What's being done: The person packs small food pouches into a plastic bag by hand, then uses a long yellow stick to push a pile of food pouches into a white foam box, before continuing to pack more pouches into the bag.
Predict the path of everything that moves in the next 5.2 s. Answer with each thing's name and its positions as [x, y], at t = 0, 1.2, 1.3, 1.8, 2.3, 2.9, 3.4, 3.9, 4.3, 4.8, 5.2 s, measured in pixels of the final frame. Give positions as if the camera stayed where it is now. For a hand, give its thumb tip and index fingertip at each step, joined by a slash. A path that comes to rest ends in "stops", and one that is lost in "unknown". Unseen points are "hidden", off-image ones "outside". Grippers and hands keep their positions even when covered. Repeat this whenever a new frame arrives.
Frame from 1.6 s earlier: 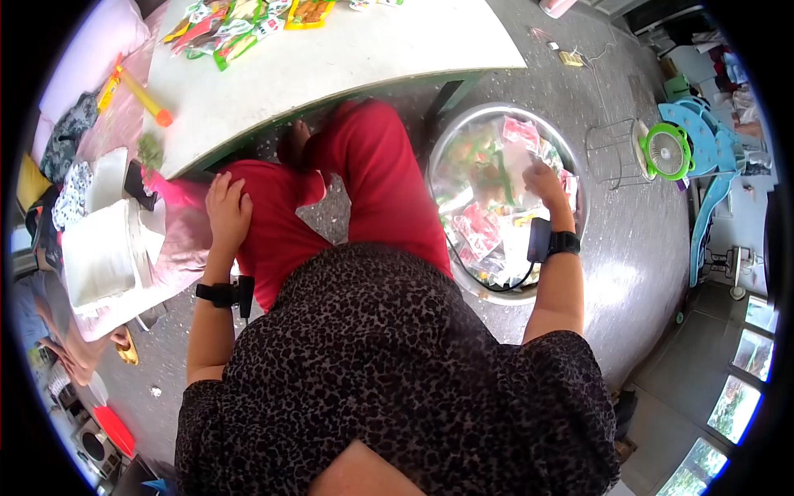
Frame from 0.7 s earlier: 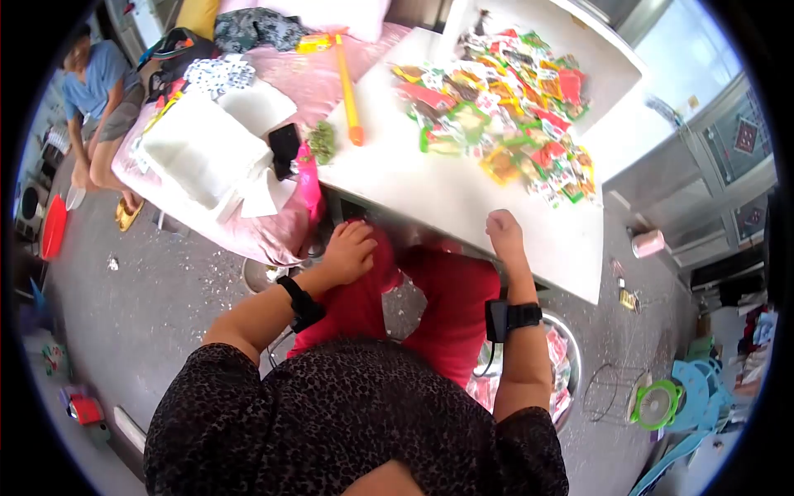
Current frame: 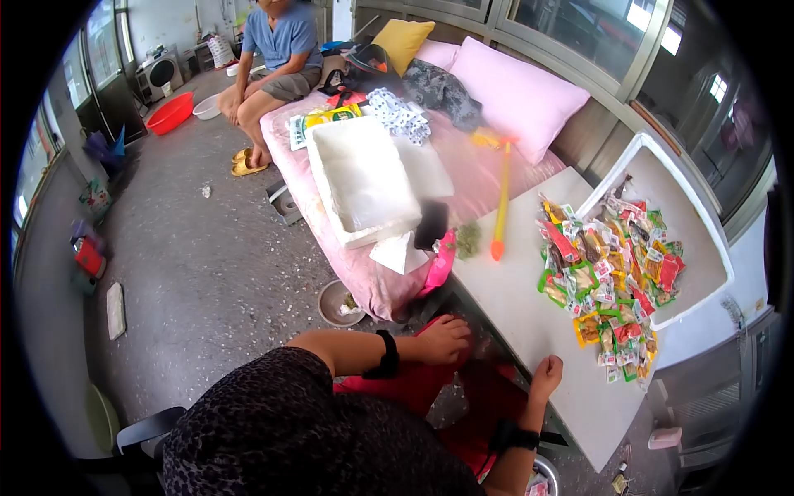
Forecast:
clear plastic zip bag: hidden hidden hidden hidden [393, 218] [394, 233] [454, 243] [501, 308] [505, 314] [526, 286] [524, 293]
left hand: [456, 353]/[463, 346] [455, 354]/[461, 346] [453, 354]/[460, 346] [436, 258]/[442, 249] [383, 217]/[382, 211] [372, 204]/[371, 205] [450, 266]/[449, 268] [506, 329]/[505, 331] [514, 356]/[512, 347] [524, 325]/[529, 321] [514, 329]/[515, 327]
right hand: [547, 360]/[549, 357] [548, 362]/[550, 359] [548, 361]/[551, 359] [548, 362]/[551, 358] [548, 361]/[551, 358] [548, 361]/[551, 358] [544, 355]/[545, 354] [522, 342]/[519, 339] [522, 343]/[520, 339] [535, 328]/[536, 323] [581, 318]/[581, 316]

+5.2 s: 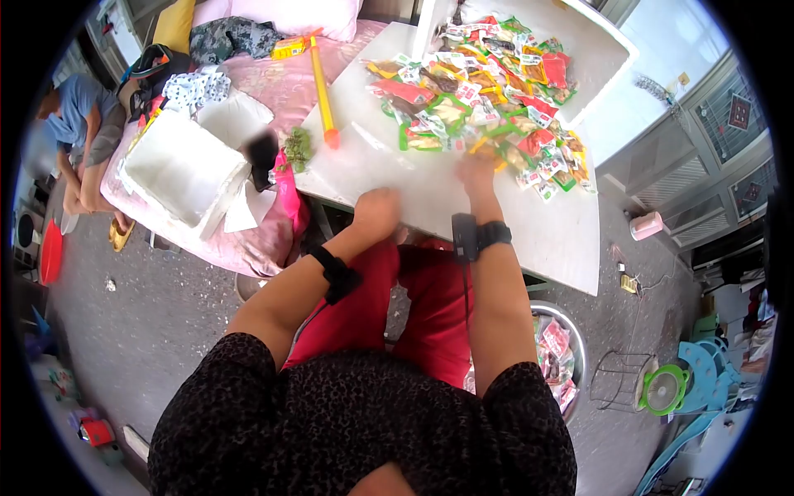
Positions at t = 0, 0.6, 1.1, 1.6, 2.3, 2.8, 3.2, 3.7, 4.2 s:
clear plastic zip bag: [380, 164] [374, 161] [384, 166] [384, 172] [386, 174] [386, 176] [386, 174] [392, 174] [398, 173]
green-edged food pouch: [426, 138] [448, 164] [489, 190] [471, 213] [475, 217] [464, 218] [443, 195] [424, 188] [410, 168]
left hand: [394, 205]/[393, 203] [399, 208]/[395, 205] [420, 205]/[419, 202] [426, 200]/[423, 202] [427, 205]/[424, 207] [431, 203]/[430, 205] [438, 205]/[435, 207] [436, 210]/[435, 209] [439, 212]/[440, 205]
right hand: [469, 152]/[469, 150] [464, 184]/[461, 175] [507, 212]/[508, 202] [495, 228]/[492, 216] [501, 233]/[497, 218] [488, 227]/[483, 217] [464, 208]/[460, 208] [453, 211]/[452, 215] [440, 206]/[439, 197]

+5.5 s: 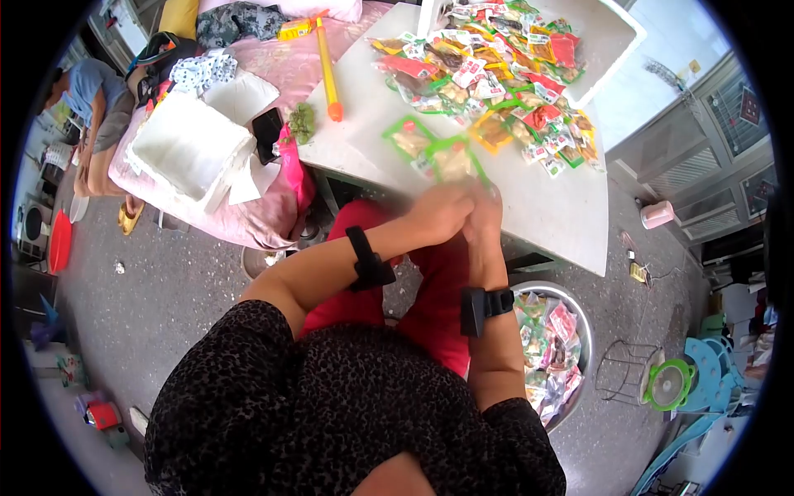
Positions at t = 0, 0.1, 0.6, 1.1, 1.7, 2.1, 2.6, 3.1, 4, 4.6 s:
clear plastic zip bag: [403, 149] [402, 150] [401, 149] [400, 147] [399, 151] [401, 149] [398, 148] [394, 146] [395, 144] [387, 143]
green-edged food pouch: [412, 140] [414, 142] [416, 142] [414, 141] [406, 136] [398, 130] [396, 129] [399, 130] [403, 130] [392, 131]
green-edged food pouch: [457, 166] [459, 175] [480, 193] [462, 188] [421, 163] [402, 151] [396, 147] [381, 150] [375, 143] [374, 143]
left hand: [466, 211]/[467, 207] [465, 218]/[468, 209] [432, 180]/[425, 178] [430, 173]/[426, 176] [434, 194]/[429, 190] [427, 188]/[426, 185] [429, 186]/[431, 179] [427, 190]/[428, 185] [410, 179]/[410, 158] [410, 182]/[411, 160]
right hand: [475, 179]/[474, 173] [481, 191]/[481, 183] [499, 206]/[498, 196] [482, 200]/[478, 190] [457, 188]/[454, 185] [446, 164]/[445, 160] [434, 164]/[431, 159] [428, 161]/[421, 157] [477, 166]/[475, 162] [492, 119]/[498, 121]

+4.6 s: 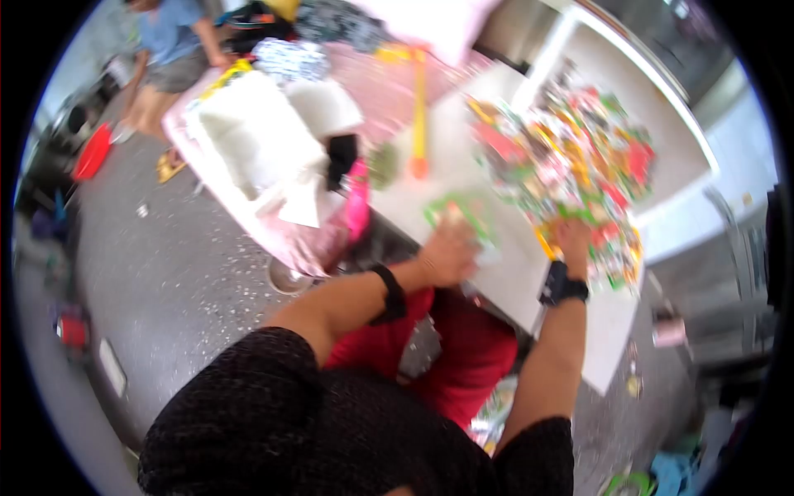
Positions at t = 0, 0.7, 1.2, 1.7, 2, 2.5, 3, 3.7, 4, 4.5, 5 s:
clear plastic zip bag: [462, 223] [462, 229] [462, 230] [463, 237] [464, 234] [464, 235] [465, 233] [470, 237] stops
green-edged food pouch: [470, 213] [474, 217] [477, 221] [480, 226] [481, 223] stops
green-edged food pouch: [447, 216] [446, 219] [447, 218] [449, 228] [450, 226] [451, 224] [449, 222] [452, 224] [454, 225] [452, 225] [455, 232]
green-edged food pouch: [574, 218] [586, 217] [566, 273] [537, 300] [536, 309] [525, 313] [513, 303] [513, 292] [515, 289] [515, 282] [499, 257]
left hand: [470, 269]/[478, 248] [471, 270]/[476, 249] [467, 267]/[473, 252] [485, 291]/[490, 263] [489, 283]/[493, 259] [482, 266]/[485, 257] [484, 265]/[484, 256] [487, 257]/[487, 251] [489, 260]/[488, 252] [489, 262]/[488, 262] [500, 271]/[497, 266]
right hand: [559, 223]/[563, 226] [575, 234]/[587, 233] [572, 295]/[572, 296] [547, 324]/[548, 322] [545, 332]/[545, 330] [538, 337]/[539, 335] [527, 325]/[527, 323] [532, 312]/[531, 311] [532, 308]/[532, 309] [522, 295]/[521, 300] [500, 269]/[501, 273]

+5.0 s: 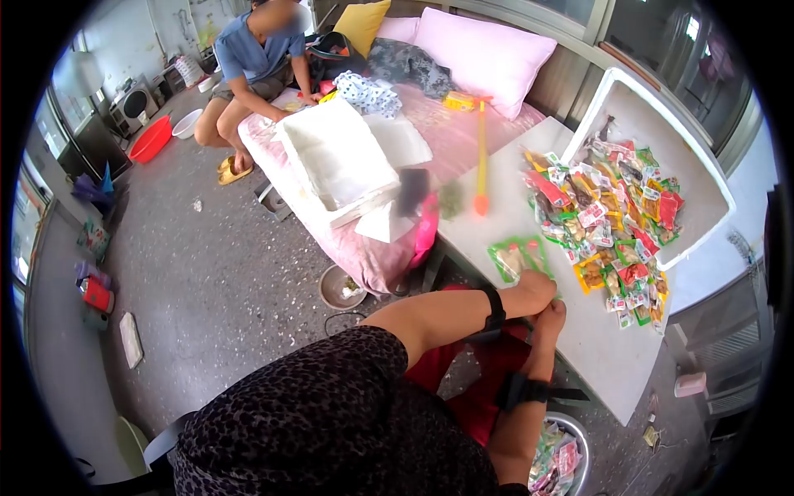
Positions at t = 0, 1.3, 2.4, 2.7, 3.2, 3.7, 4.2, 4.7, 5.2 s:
clear plastic zip bag: [522, 267] [524, 271] [522, 277] [524, 278] [526, 280] [523, 280] [561, 277] [563, 287] [565, 279]
green-edged food pouch: [535, 254] [538, 259] [536, 266] [536, 265] [536, 267] [533, 268] [547, 279] [547, 287] [543, 280]
green-edged food pouch: [509, 260] [511, 261] [510, 267] [509, 268] [507, 264] [504, 264] [549, 288] [552, 297] [560, 292]
green-edged food pouch: [543, 285] [525, 267] [522, 273] [523, 274] [525, 275] [520, 273] [553, 284] [555, 292] [556, 285]
left hand: [543, 297]/[542, 293] [516, 324]/[529, 305] [511, 331]/[512, 326] [520, 338]/[523, 330] [503, 322]/[520, 293] [524, 295]/[528, 289] [555, 258]/[550, 259] [560, 267]/[553, 270] [559, 253]/[560, 259]
right hand: [544, 296]/[544, 299] [545, 313]/[546, 311] [564, 309]/[570, 302] [546, 311]/[537, 311] [528, 314]/[527, 314] [541, 305]/[537, 306] [588, 314]/[586, 312] [594, 305]/[600, 299] [602, 289]/[605, 293]

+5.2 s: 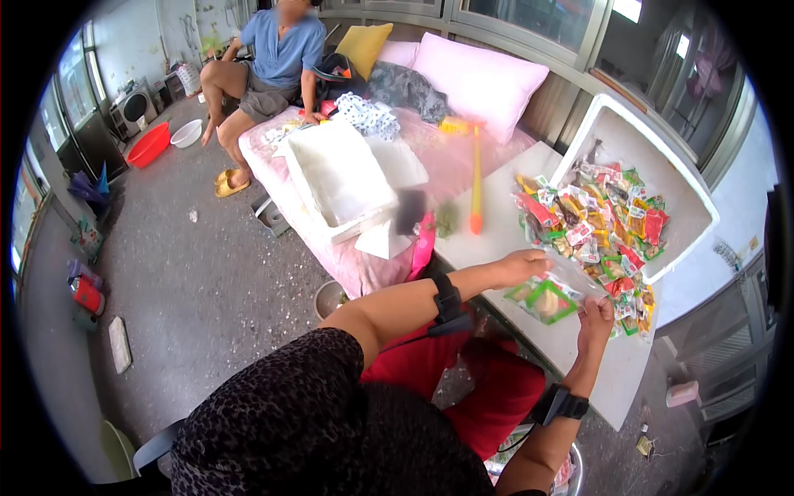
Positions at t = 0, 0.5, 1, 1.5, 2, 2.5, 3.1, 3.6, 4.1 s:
clear plastic zip bag: [555, 291] [553, 295] [546, 296] [541, 305] [541, 306] [584, 402] [535, 493] [542, 451] [542, 451]
green-edged food pouch: [533, 294] [531, 296] [522, 299] [521, 303] [514, 303] [566, 378] [531, 477] [532, 475] hidden
green-edged food pouch: [550, 303] [548, 307] [540, 308] [538, 314] [537, 322] [577, 405] outside outside hidden
green-edged food pouch: [546, 298] [544, 302] [536, 303] [533, 309] [529, 313] [574, 395] [517, 495] [523, 491] hidden
left hand: [549, 265]/[549, 271] [553, 266]/[554, 273] [551, 268]/[550, 274] [551, 274]/[553, 276] [557, 283]/[558, 289] [522, 312]/[521, 313] [467, 325]/[471, 318] [466, 324]/[471, 318] [457, 308]/[461, 299]
right hand: [589, 298]/[592, 302] [587, 301]/[591, 303] [587, 305]/[592, 301] [585, 317]/[584, 310] [575, 321]/[582, 312] [613, 405]/[614, 407] outside outside [550, 404]/[552, 401]

